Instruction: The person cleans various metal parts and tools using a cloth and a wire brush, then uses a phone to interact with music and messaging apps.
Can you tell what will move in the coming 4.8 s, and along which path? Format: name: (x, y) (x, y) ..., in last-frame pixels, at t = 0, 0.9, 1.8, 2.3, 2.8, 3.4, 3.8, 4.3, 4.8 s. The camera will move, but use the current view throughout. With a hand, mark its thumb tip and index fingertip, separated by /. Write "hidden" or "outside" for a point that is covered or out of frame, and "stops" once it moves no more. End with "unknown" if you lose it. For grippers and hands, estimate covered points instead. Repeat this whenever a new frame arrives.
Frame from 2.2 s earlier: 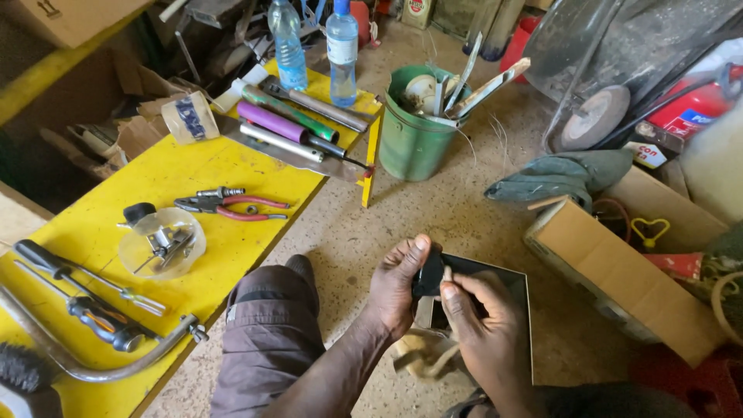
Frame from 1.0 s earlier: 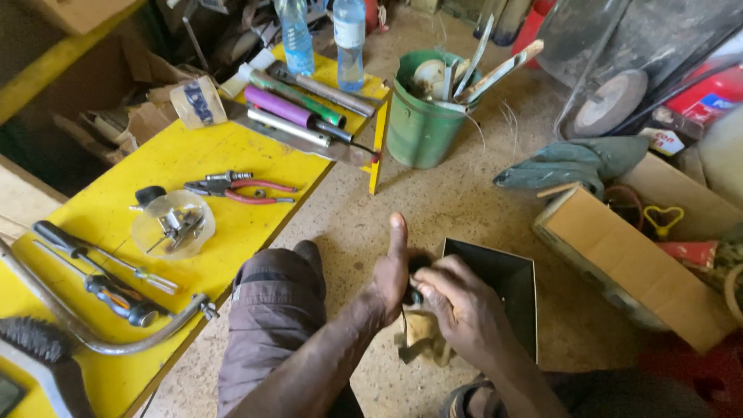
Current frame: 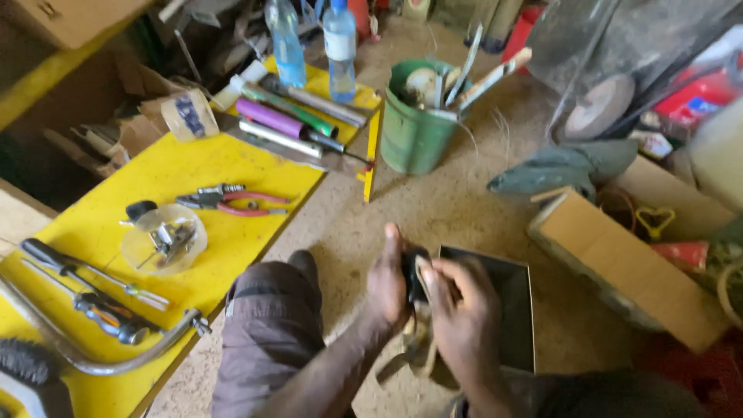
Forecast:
small black plastic part with wires: (414, 273) (421, 267) (416, 270) (416, 301) (412, 267) (405, 264) (409, 266) (410, 278) (404, 275)
dirty beige cloth: (418, 346) (416, 359) (424, 337) (411, 353) (425, 338) (412, 343) (438, 344) (427, 349) (415, 343)
left hand: (386, 226)/(422, 258) (400, 234)/(412, 268) (402, 230)/(418, 261) (399, 232)/(417, 274) (397, 227)/(412, 238) (389, 239)/(397, 229) (392, 233)/(395, 222) (396, 228)/(407, 219) (378, 211)/(407, 247)
right hand: (427, 280)/(427, 271) (425, 291)/(425, 282) (432, 280)/(425, 272) (418, 273)/(418, 265) (436, 282)/(435, 277) (411, 296)/(408, 283) (475, 277)/(472, 268) (440, 277)/(437, 274) (418, 297)/(426, 285)

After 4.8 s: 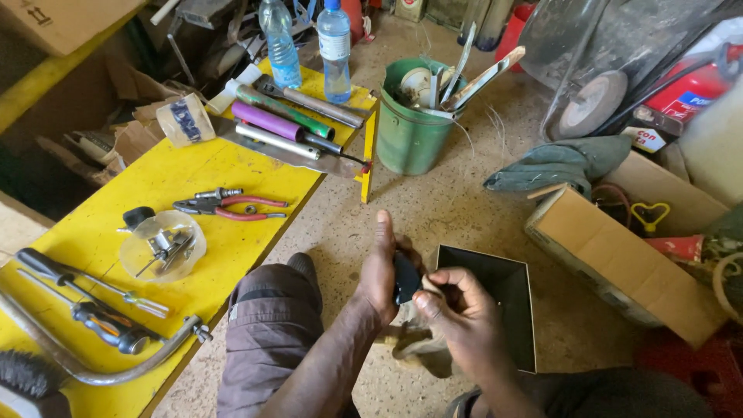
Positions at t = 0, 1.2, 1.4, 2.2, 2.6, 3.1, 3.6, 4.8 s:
small black plastic part with wires: (406, 276) (434, 284) (424, 284) (413, 283) (437, 288) (498, 280) (478, 290) (453, 267)
dirty beige cloth: (418, 344) (438, 338) (427, 342) (424, 302) (451, 300) (463, 326) (456, 341) (436, 288)
left hand: (380, 213)/(409, 249) (414, 245)/(436, 287) (407, 241)/(432, 272) (397, 239)/(424, 278) (414, 255)/(436, 275) (463, 285)/(471, 289) (463, 286)/(459, 266) (439, 276)/(440, 257)
right hand: (421, 298)/(429, 286) (457, 270)/(454, 261) (438, 281)/(431, 268) (427, 281)/(435, 254) (447, 283)/(448, 255) (514, 270)/(493, 240) (479, 265)/(468, 237) (465, 281)/(463, 275)

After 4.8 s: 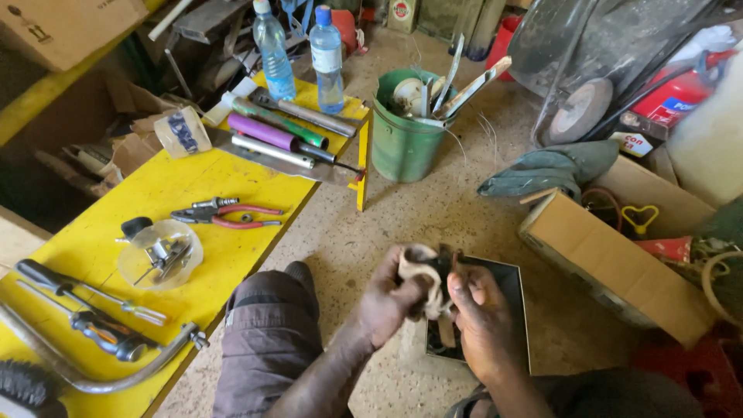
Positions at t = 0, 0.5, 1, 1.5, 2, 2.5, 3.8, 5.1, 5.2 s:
small black plastic part with wires: (441, 269) (424, 269) (419, 252) (430, 244) hidden hidden (447, 267) (450, 281) (445, 281)
dirty beige cloth: (425, 290) (402, 297) (409, 304) (419, 324) (420, 295) (426, 291) (424, 311) (431, 287) (423, 290)
left hand: (427, 278)/(428, 259) (399, 250)/(405, 257) (408, 255)/(406, 259) (425, 258)/(428, 238) (427, 256)/(421, 264) (421, 257)/(414, 267) (389, 281)/(406, 261) (425, 277)/(433, 244) (418, 271)/(426, 243)
right hand: (453, 282)/(452, 277) (428, 293)/(425, 275) (420, 277)/(427, 259) (440, 266)/(426, 253) (441, 258)/(427, 262) (440, 270)/(437, 258) (487, 258)/(450, 258) (465, 265)/(453, 239) (461, 264)/(455, 234)

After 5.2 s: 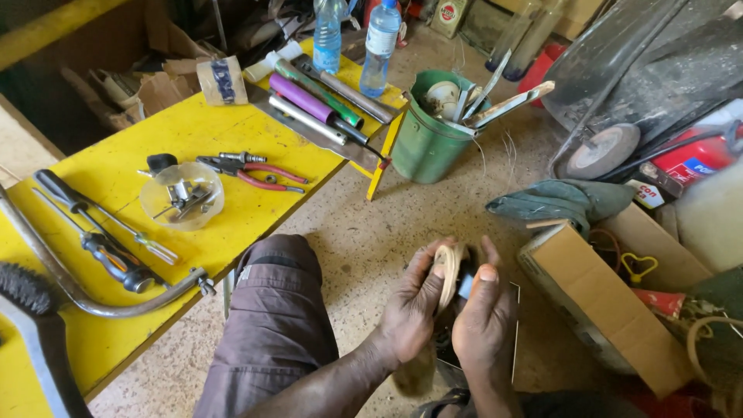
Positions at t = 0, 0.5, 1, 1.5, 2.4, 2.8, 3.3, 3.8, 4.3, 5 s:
small black plastic part with wires: (467, 283) (458, 280) (468, 285) (450, 286) (444, 291) (467, 283) (459, 293) (446, 279) (459, 290) (458, 290)
dirty beige cloth: (443, 288) (437, 283) (449, 306) (430, 308) (423, 321) (442, 311) (440, 314) (431, 318) (441, 330) (353, 322)
left hand: (443, 268)/(454, 243) (434, 264)/(441, 266) (450, 286)/(459, 267) (432, 268)/(443, 272) (416, 260)/(451, 282) (441, 291)/(451, 269) (431, 279)/(460, 277) (426, 272)/(447, 263) (443, 283)/(453, 275) (443, 309)/(449, 279)
right hand: (490, 270)/(485, 241) (479, 274)/(475, 238) (492, 264)/(481, 237) (470, 276)/(485, 242) (481, 279)/(491, 237) (500, 267)/(497, 237) (495, 280)/(503, 240) (472, 268)/(471, 240) (480, 268)/(468, 251) (485, 276)/(483, 245)

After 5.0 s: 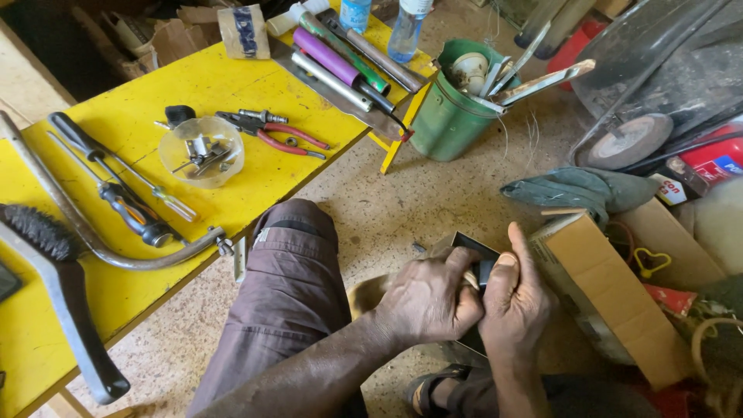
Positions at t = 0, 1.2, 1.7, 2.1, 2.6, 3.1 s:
small black plastic part with wires: (485, 273) (456, 281) (463, 276) (494, 256) (344, 115) (301, 118)
dirty beige cloth: (371, 296) (437, 310) (440, 305) (437, 287) (409, 249) (384, 216)
left hand: (466, 290)/(474, 260) (447, 253)/(463, 243) (444, 243)/(460, 242) (432, 239)/(448, 231) (417, 247)/(422, 242) (382, 216)/(384, 202)
right hand: (512, 261)/(514, 228) (466, 275)/(489, 234) (492, 268)/(509, 227) (536, 249)/(547, 221) (366, 102)/(362, 99) (349, 124)/(346, 117)

